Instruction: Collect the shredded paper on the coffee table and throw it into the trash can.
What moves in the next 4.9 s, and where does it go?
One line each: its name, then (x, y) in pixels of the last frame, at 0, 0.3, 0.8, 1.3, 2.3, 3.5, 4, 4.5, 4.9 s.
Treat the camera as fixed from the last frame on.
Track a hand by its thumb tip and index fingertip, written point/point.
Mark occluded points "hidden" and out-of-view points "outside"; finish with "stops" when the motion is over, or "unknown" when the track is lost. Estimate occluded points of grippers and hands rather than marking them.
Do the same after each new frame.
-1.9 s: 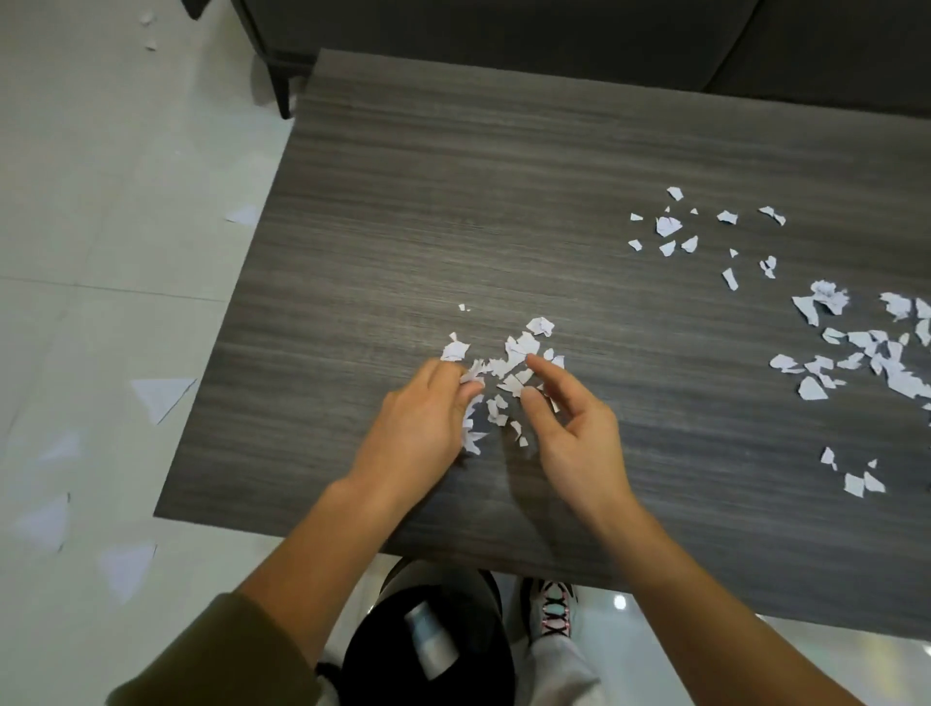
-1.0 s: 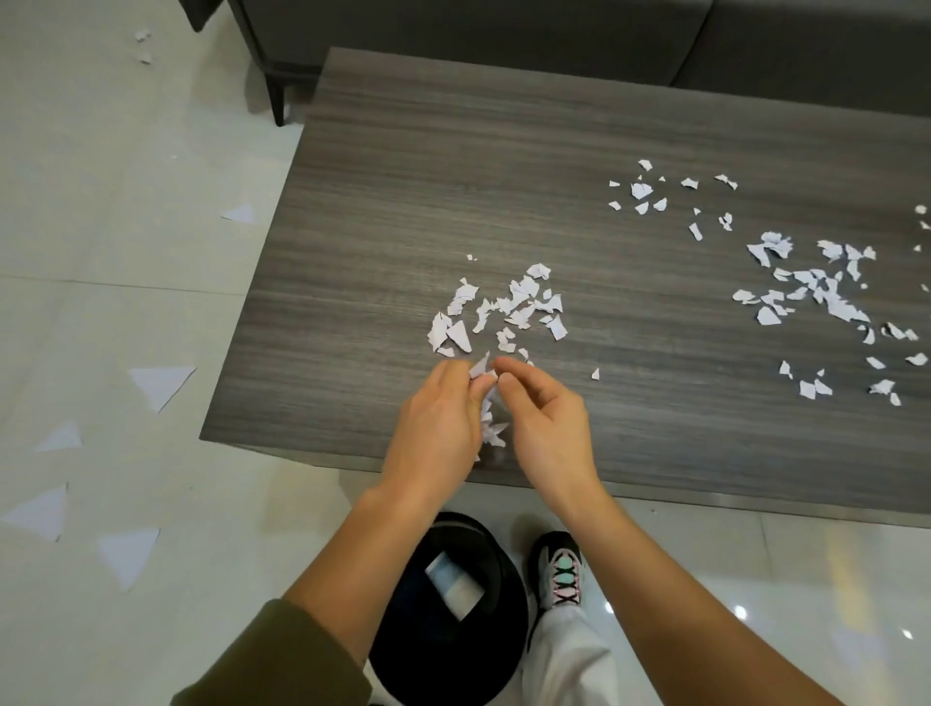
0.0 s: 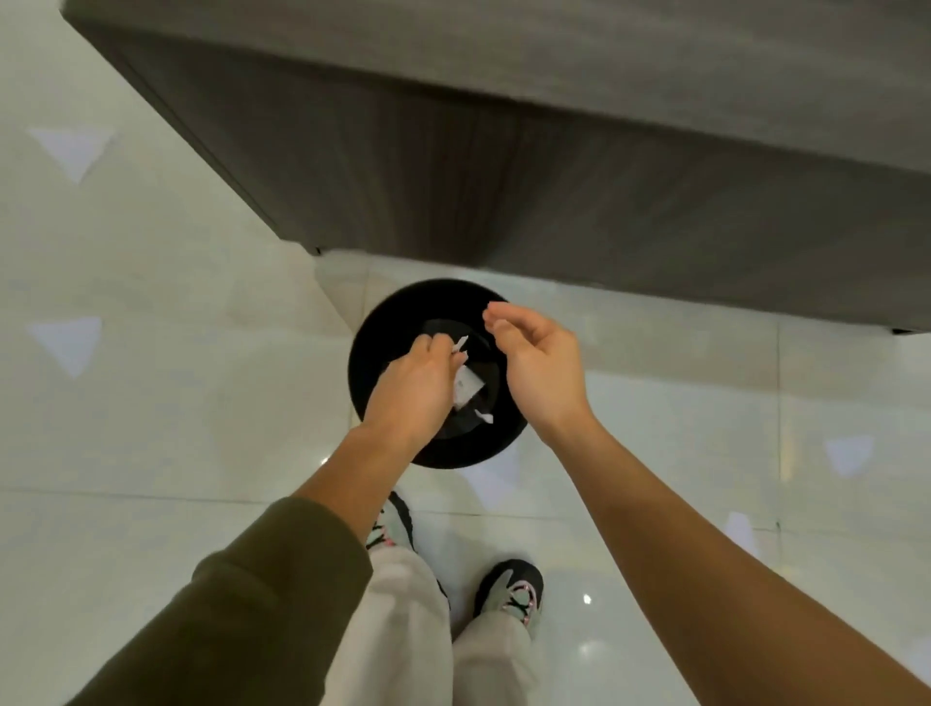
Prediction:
handful of white paper scraps: (458, 357) (456, 380) (427, 409) stops
bunch of white paper scraps: outside outside outside outside outside outside outside outside (663, 14)
left hand: (460, 347)/(442, 355) (458, 384)/(454, 347) (458, 362)/(465, 340) (448, 14)/(448, 23) outside outside outside outside outside
right hand: (500, 324)/(484, 306) (485, 333)/(473, 317) (482, 321)/(468, 300) (546, 39)/outside outside outside outside outside outside

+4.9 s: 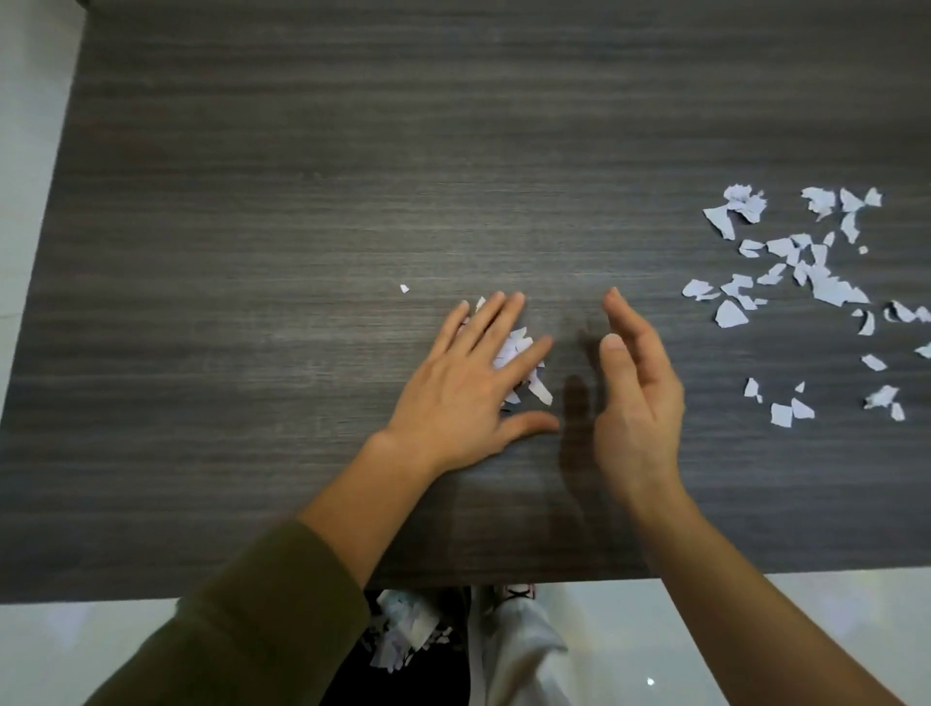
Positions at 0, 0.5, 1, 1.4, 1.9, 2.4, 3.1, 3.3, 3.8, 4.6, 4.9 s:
bunch of white paper scraps: (512, 361) (467, 390) (361, 454) (290, 701) (394, 619) (393, 651) stops
small bunch of white paper scraps: hidden hidden hidden (426, 431) (426, 431) (426, 431) (426, 431) (426, 431) (447, 395) (483, 428) (469, 427)
left hand: (555, 413)/(539, 326) (503, 363)/(466, 385) (366, 430)/(356, 474) outside (395, 644)/(388, 644) (401, 652)/(408, 616) (296, 696)/outside (312, 618)/(300, 632) (482, 420)/(378, 285) (531, 461)/(531, 396) (437, 456)/(442, 390)
right hand: (605, 339)/(605, 290) (576, 356)/(554, 326) (409, 460)/(390, 438) outside (414, 699)/(384, 701) (412, 677)/(379, 686) outside (429, 664)/(371, 679) (541, 427)/(517, 411) (583, 376)/(566, 356) (514, 428)/(516, 376)

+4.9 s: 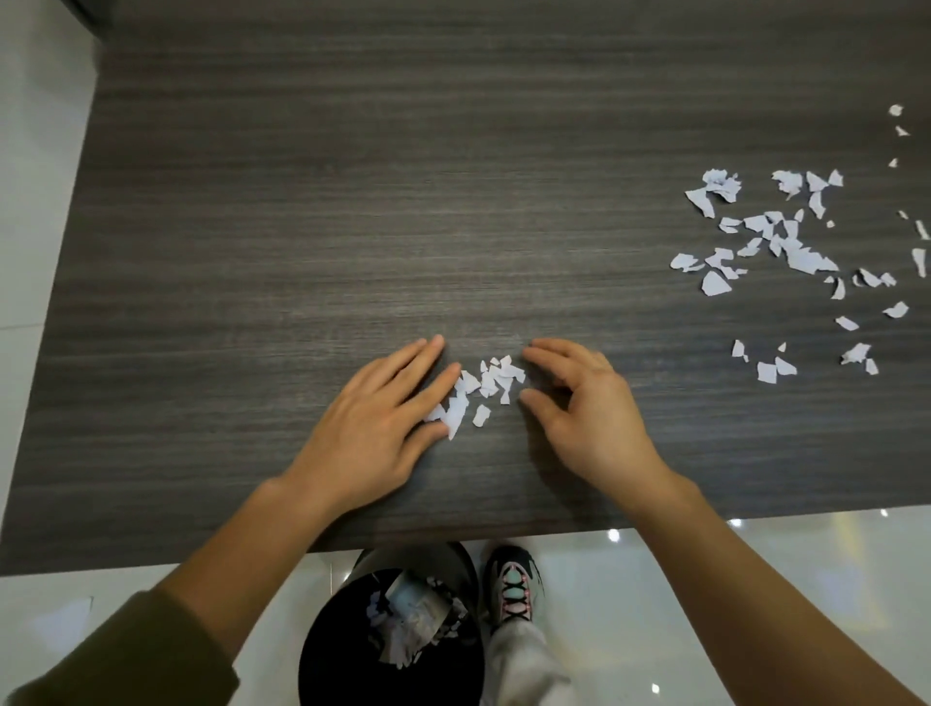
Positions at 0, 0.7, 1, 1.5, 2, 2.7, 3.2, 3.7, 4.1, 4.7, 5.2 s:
small bunch of white paper scraps: (480, 390) (494, 385) (499, 378) (405, 498) (378, 674) (386, 642) hidden hidden hidden hidden hidden
few white paper bits: hidden hidden hidden (448, 411) (448, 411) (448, 411) (448, 411) (448, 411) (449, 414) (464, 432) (450, 445)
left hand: (451, 416)/(453, 359) (484, 370)/(486, 373) (478, 371)/(491, 364) (386, 494)/(401, 473) (372, 668)/(377, 651) (371, 630)/(383, 612) (368, 635)/(379, 611) (389, 556)/(390, 527) (436, 454)/(425, 386) (455, 440)/(448, 421) (381, 407)/(385, 409)
right hand: (522, 389)/(522, 342) (498, 371)/(487, 367) (493, 369)/(475, 370) (403, 494)/(390, 492) (379, 672)/(377, 664) (401, 632)/(396, 622) (380, 604)/(370, 622) (500, 447)/(494, 397) (473, 437)/(460, 376) (472, 427)/(473, 402) (465, 433)/(466, 439)

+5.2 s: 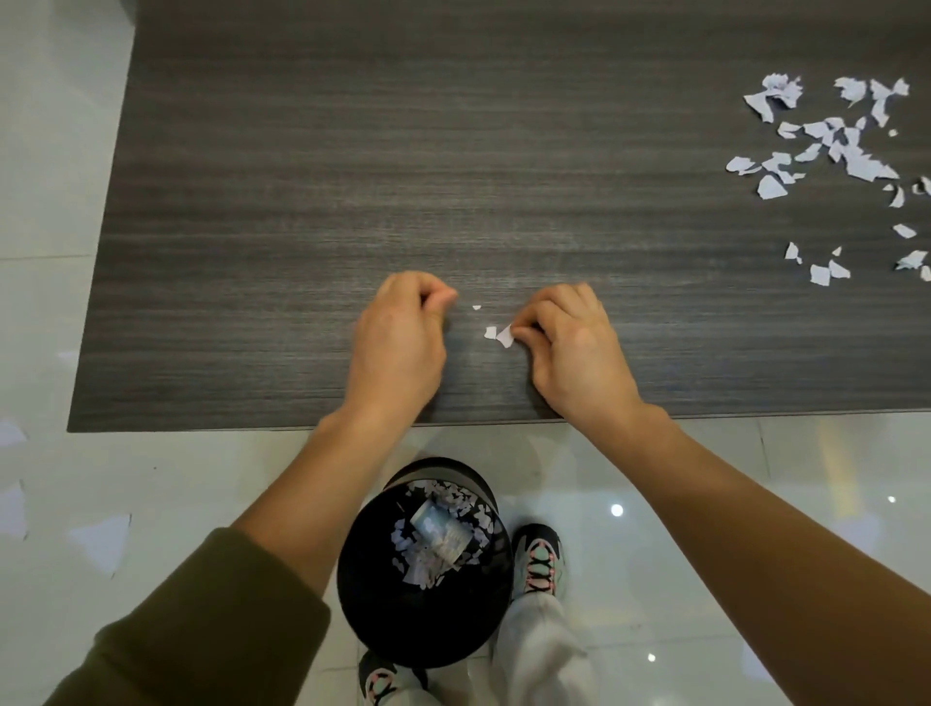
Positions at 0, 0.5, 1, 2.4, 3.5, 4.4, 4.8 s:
few white paper bits: (500, 335) (505, 333) (511, 336) (454, 318) (418, 343) (406, 371) (416, 387)
left hand: (440, 282)/(441, 290) (502, 307)/(491, 291) (481, 331)/(484, 315) (440, 300)/(447, 311) (399, 326)/(407, 336) (389, 354)/(397, 364) (398, 371)/(406, 381)
right hand: (519, 318)/(517, 328) (498, 337)/(514, 334) (531, 344)/(537, 309) (533, 332)/(526, 327) (529, 278)/(514, 293) (488, 378)/(472, 320) (497, 369)/(497, 349)

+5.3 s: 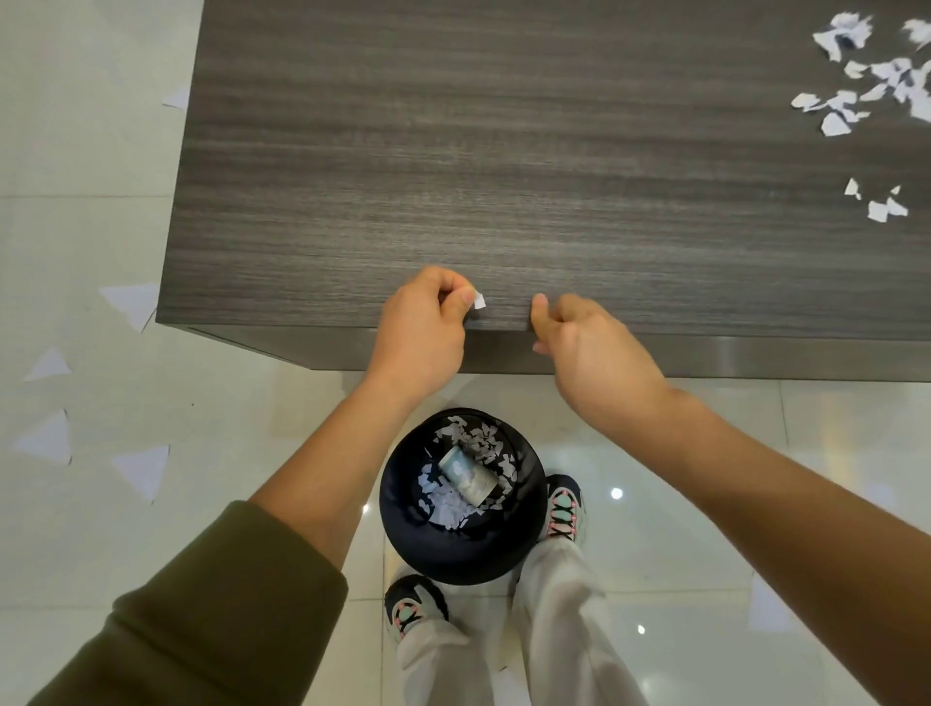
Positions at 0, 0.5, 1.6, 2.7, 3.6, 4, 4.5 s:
black round trash can: (464, 496) (464, 496) (468, 496) (747, 524) (801, 452) (870, 454) (870, 454)
few white paper bits: (479, 300) (484, 333) hidden hidden hidden hidden hidden
left hand: (463, 283)/(471, 292) (469, 315)/(475, 323) (421, 467)/(406, 454) (640, 516)/(638, 541) (750, 487)/(759, 500) (887, 422)/(869, 462) outside
right hand: (556, 340)/(538, 281) (538, 342)/(533, 340) (478, 491)/(465, 477) (815, 487)/(812, 509) outside outside outside

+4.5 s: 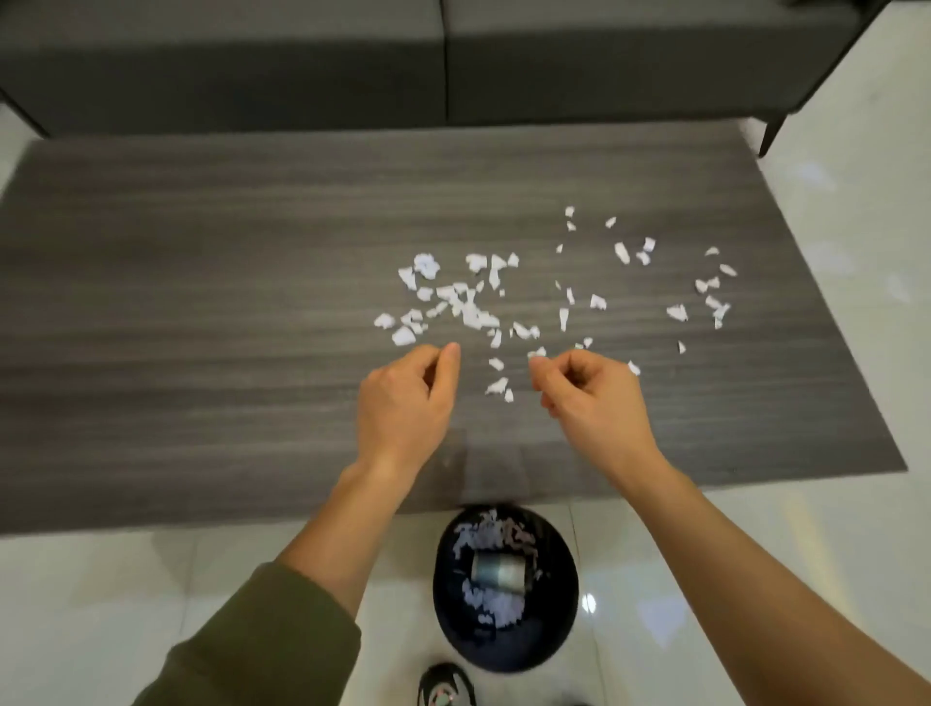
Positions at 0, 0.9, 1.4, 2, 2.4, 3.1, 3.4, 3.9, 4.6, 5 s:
large pile of white paper scraps: (463, 301) (519, 316) (507, 324) (497, 333) (497, 333) (497, 333) (497, 333) (497, 333) (497, 333) (509, 334)
left hand: (448, 341)/(442, 386) (540, 304)/(534, 265) (540, 244)/(531, 224) (503, 215)/(495, 212) (520, 219)/(514, 216) (561, 222)/(552, 216) (570, 219)/(560, 214) (572, 200)/(569, 192) (439, 303)/(409, 288) (513, 325)/(500, 291)
right hand: (533, 354)/(540, 395) (521, 255)/(527, 277) (571, 233)/(582, 206) (588, 221)/(588, 204) (568, 256)/(583, 229) (624, 277)/(635, 254) (656, 228)/(668, 213) (648, 208)/(659, 195) (620, 291)/(618, 274) (532, 297)/(546, 270)

